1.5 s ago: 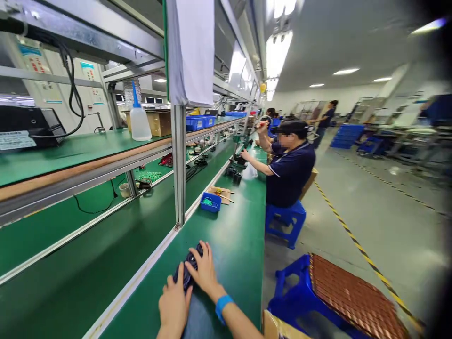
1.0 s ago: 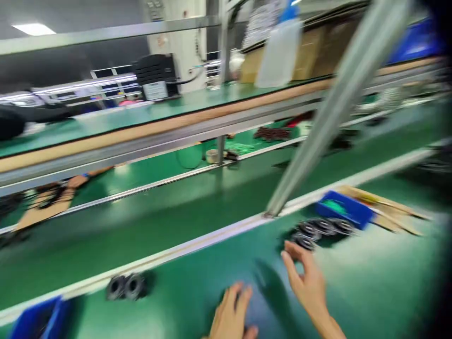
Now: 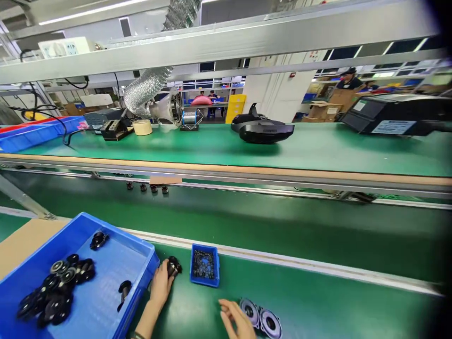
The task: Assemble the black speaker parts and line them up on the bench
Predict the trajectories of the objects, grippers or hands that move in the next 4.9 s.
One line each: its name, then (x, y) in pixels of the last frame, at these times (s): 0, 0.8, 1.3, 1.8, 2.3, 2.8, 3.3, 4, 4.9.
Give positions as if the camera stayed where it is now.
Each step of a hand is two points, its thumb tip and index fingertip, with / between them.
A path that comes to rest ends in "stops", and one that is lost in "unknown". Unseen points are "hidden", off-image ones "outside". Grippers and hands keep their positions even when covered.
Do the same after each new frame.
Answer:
black cylindrical speaker core: (172, 266) outside (235, 333) outside outside outside outside outside outside
black round speaker housing: (249, 312) (249, 312) (249, 312) (249, 312) (249, 312) (250, 318) outside outside outside
left hand: (168, 278)/(170, 262) (198, 274)/(204, 271) (222, 286)/(217, 288) (228, 325)/(225, 315) outside (255, 330)/(255, 307) outside outside outside

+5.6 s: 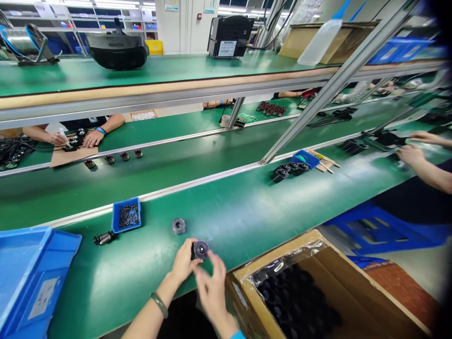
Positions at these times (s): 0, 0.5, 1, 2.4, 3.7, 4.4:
black cylindrical speaker core: (201, 250) (203, 246) (231, 205) stops
black cylindrical speaker core: (105, 239) (105, 239) (108, 243) (169, 258) (182, 256) (188, 241)
black round speaker housing: (200, 250) (203, 246) (230, 206) stops
black round speaker housing: (179, 226) (179, 226) (179, 226) (179, 226) (179, 226) (176, 236)
left hand: (199, 260)/(199, 244) (193, 268)/(191, 245) (107, 245)/(110, 240) (129, 225)/(126, 225) (174, 256)/(175, 254) (168, 242)/(179, 225)
right hand: (196, 284)/(190, 279) (202, 249)/(202, 233) (165, 246)/(161, 242) (173, 251)/(169, 253) (188, 251)/(182, 243) (195, 240)/(192, 231)

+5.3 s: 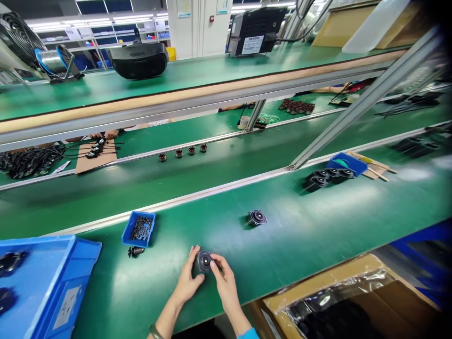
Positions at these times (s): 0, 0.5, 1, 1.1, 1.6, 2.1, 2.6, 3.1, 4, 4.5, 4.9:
black cylindrical speaker core: (206, 261) (206, 262) (205, 254) (205, 249) (205, 248) (203, 246) (205, 249) (205, 248) (202, 246) (242, 222) (247, 219)
black round speaker housing: (204, 262) (205, 263) (204, 255) (204, 250) (204, 249) (201, 248) (205, 250) (204, 250) (201, 248) (241, 222) (245, 221)
left hand: (203, 272)/(200, 249) (202, 263)/(201, 255) (199, 256)/(200, 248) (199, 254)/(199, 240) (210, 261)/(203, 242) (208, 256)/(203, 242) (200, 250)/(199, 238) (199, 242)/(201, 240) (199, 256)/(199, 242) (162, 284)/(163, 265) (134, 266)/(134, 256)

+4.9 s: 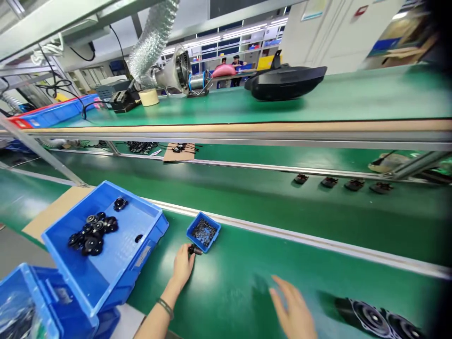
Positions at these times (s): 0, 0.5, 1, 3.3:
black cylindrical speaker core: (194, 250) (231, 295) (253, 297) hidden
left hand: (192, 257)/(193, 248) (200, 239)/(202, 239) (237, 279)/(233, 273) unknown
right hand: (274, 291)/(272, 279) (225, 288)/(224, 287) (263, 291)/(249, 289) unknown

